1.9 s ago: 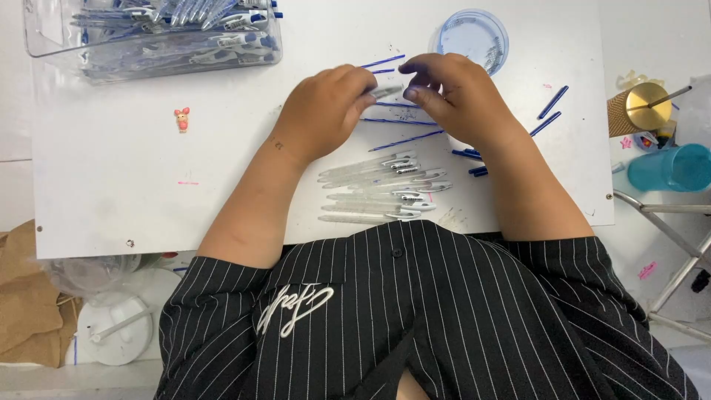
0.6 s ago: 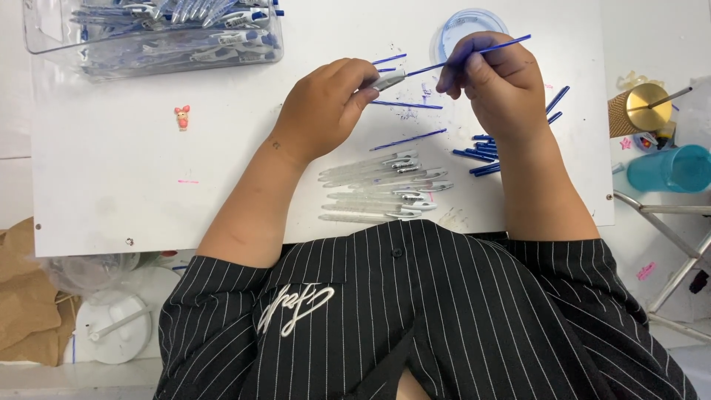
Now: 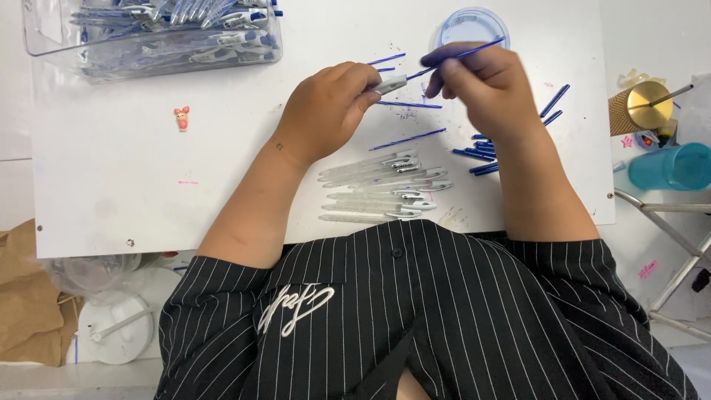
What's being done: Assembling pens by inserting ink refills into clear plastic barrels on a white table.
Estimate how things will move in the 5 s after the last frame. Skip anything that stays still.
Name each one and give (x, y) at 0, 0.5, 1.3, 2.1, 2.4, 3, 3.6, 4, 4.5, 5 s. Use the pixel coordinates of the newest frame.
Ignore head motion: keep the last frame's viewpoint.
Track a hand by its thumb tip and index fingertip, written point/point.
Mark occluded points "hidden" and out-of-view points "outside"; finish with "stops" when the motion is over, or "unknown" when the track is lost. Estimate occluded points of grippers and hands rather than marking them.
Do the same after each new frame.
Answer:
clear pen barrel with white clip: (380, 89) (370, 80) (374, 80) (383, 90) (384, 90) (320, 13) hidden hidden hidden hidden
clear pen barrel with white clip: (367, 163) (367, 163) (367, 163) (367, 163) (367, 163) (367, 163) (367, 163) (367, 163) (379, 150) (365, 151)
blue pen plunger: hidden (492, 127) (429, 69) (417, 84) (420, 85) hidden hidden hidden hidden hidden
left hand: (374, 92)/(374, 83) (365, 84)/(361, 77) (365, 81)/(373, 71) (377, 97)/(385, 82) (373, 100)/(388, 80) (298, 27)/(312, 8) (142, 14)/outside outside (365, 164)/(364, 149) (361, 163)/(361, 152)
right hand: (445, 68)/(428, 62) (506, 132)/(496, 119) (442, 71)/(437, 64) (417, 92)/(410, 67) (428, 79)/(429, 76) (467, 48)/(454, 34) (487, 28)/(487, 18) (468, 38)/(470, 26) (472, 56)/(473, 51) (473, 59)/(476, 53)

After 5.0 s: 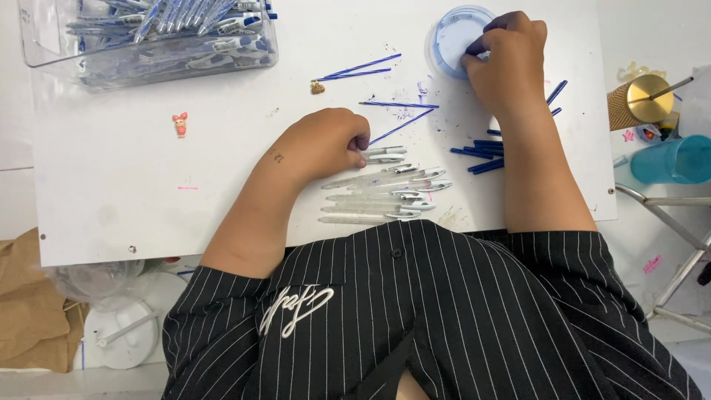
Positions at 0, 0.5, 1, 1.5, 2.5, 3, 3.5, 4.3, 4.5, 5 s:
clear pen barrel with white clip: (372, 159) (380, 104) (382, 92) (382, 93) (364, 56) (355, 54) (374, 78) (366, 63) (370, 63) (364, 58)
thin blue ink refill: (399, 106) (399, 106) (399, 106) (399, 106) (394, 104) (441, 30) (489, 42) hidden hidden hidden
blue pen plunger: hidden hidden hidden hidden hidden hidden hidden (471, 153) (458, 148) (460, 90)
left hand: (360, 164)/(360, 153) (369, 112)/(374, 106) (365, 99)/(373, 93) (364, 98)/(372, 94) (349, 77)/(351, 67) (345, 72)/(347, 59) (361, 88)/(364, 78) (351, 77)/(356, 70) (352, 78)/(355, 71) (348, 76)/(360, 64)
right hand: (470, 57)/(473, 51) (444, 53)/(442, 45) (428, 74)/(425, 69) (430, 71)/(424, 68) (413, 103)/(408, 90) (454, 53)/(454, 38) (523, 37)/(499, 37) (457, 131)/(463, 104) (460, 160)/(464, 138) (480, 73)/(474, 56)

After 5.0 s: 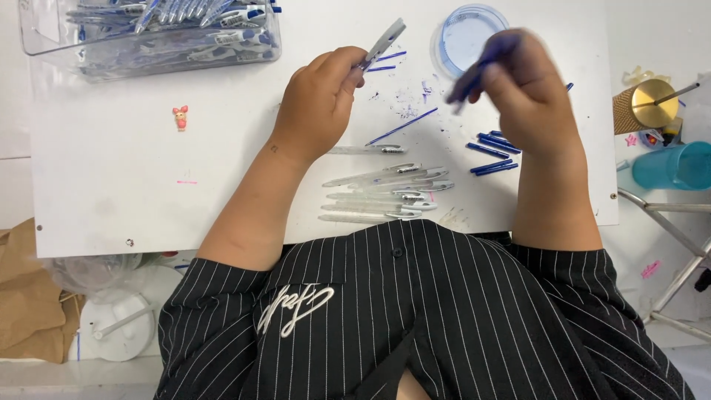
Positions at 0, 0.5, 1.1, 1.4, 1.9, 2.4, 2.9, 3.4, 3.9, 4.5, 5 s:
clear pen barrel with white clip: (372, 53) (384, 73) (391, 101) (389, 84) (397, 91) hidden hidden hidden hidden hidden hidden
clear pen barrel with white clip: (359, 149) (359, 149) (359, 149) (359, 149) (359, 149) (359, 149) (359, 149) (369, 151) (368, 145) (381, 119) (381, 113)
blue pen plunger: (467, 89) (454, 77) (432, 95) (446, 70) (437, 82) hidden hidden hidden hidden hidden hidden
left hand: (354, 71)/(366, 60) (350, 89)/(379, 70) (363, 106)/(386, 98) (357, 93)/(381, 79) (374, 99)/(386, 88) (216, 28)/outside outside (359, 150)/(356, 133) (356, 142)/(360, 139) (371, 119)/(375, 114) (370, 115)/(373, 110)
right hand: (486, 72)/(482, 55) (459, 80)/(459, 50) (434, 91)/(436, 78) (463, 63)/(463, 50) (440, 69)/(444, 87) (505, 23)/(517, 4) (506, 23)/(519, 2) (479, 53)/(481, 44) (490, 54)/(498, 45) (475, 55)/(479, 45) (474, 48)/(473, 42)

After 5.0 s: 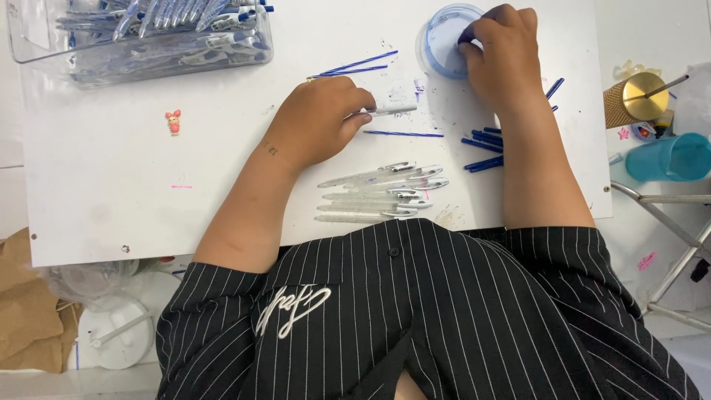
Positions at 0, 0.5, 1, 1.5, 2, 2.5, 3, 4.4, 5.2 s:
clear pen barrel with white clip: (375, 111) (375, 109) (375, 97) (377, 94) (347, 49) (361, 59) (374, 79) (380, 87) (381, 90)
thin blue ink refill: (403, 133) (403, 133) (403, 133) (403, 133) (393, 135) (423, 114) (486, 62) hidden hidden
blue pen plunger: hidden hidden hidden hidden hidden hidden hidden (457, 71) (440, 78)
small metal spring: hidden hidden (459, 34) (416, 83) hidden hidden hidden hidden hidden
left hand: (365, 113)/(368, 108) (364, 110)/(367, 106) (362, 102)/(365, 97) (361, 100)/(366, 94) (337, 66)/(339, 55) (347, 75)/(352, 67) (359, 88)/(366, 78) (370, 96)/(372, 86) (366, 95)/(374, 87)
right hand: (469, 44)/(468, 38) (463, 50)/(467, 43) (468, 27)/(461, 23) (417, 89)/(421, 74) (400, 136)/(395, 125) (436, 94)/(417, 90) (474, 57)/(456, 58) (453, 82)/(449, 67) (454, 72)/(449, 47)

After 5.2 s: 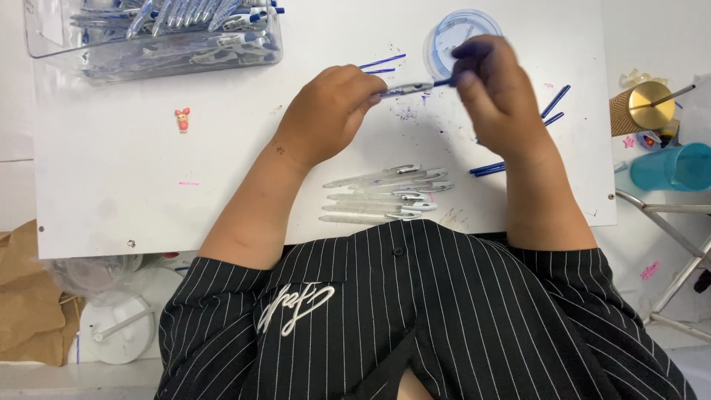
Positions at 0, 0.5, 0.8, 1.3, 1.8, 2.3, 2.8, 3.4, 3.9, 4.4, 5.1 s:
clear pen barrel with white clip: (371, 177) (371, 177) (371, 177) (371, 177) (371, 177) (371, 177) (379, 143) (388, 92) (388, 95) (363, 70) (367, 60)
thin blue ink refill: (378, 62) (378, 62) (378, 62) (378, 62) (378, 62) (378, 62) (378, 62) (378, 62) (378, 62) (378, 83) (393, 95)
left hand: (374, 97)/(382, 89) (374, 99)/(382, 92) (376, 102)/(381, 95) (132, 3)/outside (120, 2)/outside (383, 166)/(372, 149) (370, 143)/(373, 139) (373, 98)/(376, 92) (372, 99)/(373, 94) (350, 74)/(347, 71) (352, 71)/(351, 66)
right hand: (461, 77)/(457, 52) (441, 87)/(440, 82) (440, 86)/(436, 89) (509, 29)/(516, 17) (494, 36)/(500, 23) (497, 43)/(501, 46) (477, 57)/(483, 51) (441, 84)/(441, 76) (425, 87)/(431, 68) (428, 80)/(429, 63) (422, 97)/(423, 93)

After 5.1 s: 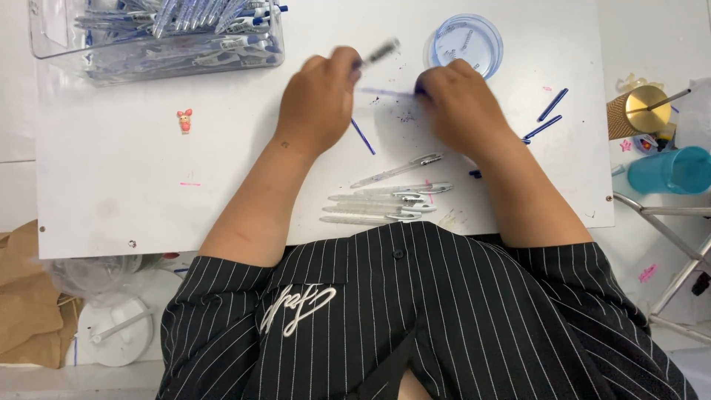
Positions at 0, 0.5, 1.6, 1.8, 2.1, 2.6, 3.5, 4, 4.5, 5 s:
clear pen barrel with white clip: (369, 59) (378, 61) (387, 84) (386, 84) (385, 82) (384, 79) (382, 78) (389, 89) (393, 96) hidden
thin blue ink refill: (394, 93) (466, 59) hidden hidden hidden hidden hidden hidden hidden hidden
blue pen plunger: hidden hidden (501, 126) (486, 117) (465, 89) (445, 79) (443, 68) (433, 86) hidden hidden
left hand: (354, 70)/(352, 66) (365, 72)/(365, 64) (377, 88)/(376, 82) (377, 88)/(376, 83) (375, 88)/(374, 83) (374, 88)/(375, 79) (371, 86)/(372, 80) (378, 94)/(375, 91) (384, 101)/(379, 98) (128, 18)/outside
right hand: (423, 97)/(424, 93) (496, 63)/(481, 58) (510, 137)/(508, 126) (490, 126)/(489, 113) (471, 94)/(467, 82) (448, 83)/(451, 64) (458, 68)/(458, 58) (438, 83)/(435, 87) (443, 72)/(444, 106) (478, 39)/(476, 37)

